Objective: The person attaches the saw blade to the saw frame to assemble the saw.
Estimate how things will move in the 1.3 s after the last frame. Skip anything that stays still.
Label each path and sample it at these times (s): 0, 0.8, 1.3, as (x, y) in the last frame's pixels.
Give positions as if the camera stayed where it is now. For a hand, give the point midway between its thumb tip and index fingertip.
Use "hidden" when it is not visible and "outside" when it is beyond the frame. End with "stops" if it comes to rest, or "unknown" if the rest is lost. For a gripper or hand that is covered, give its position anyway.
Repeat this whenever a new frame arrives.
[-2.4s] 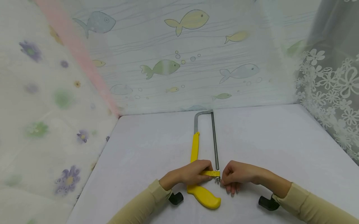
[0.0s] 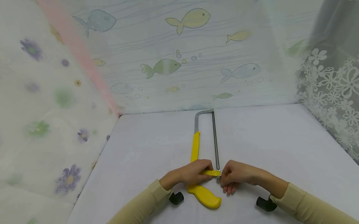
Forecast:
right hand: (220, 187) (217, 179) (218, 178)

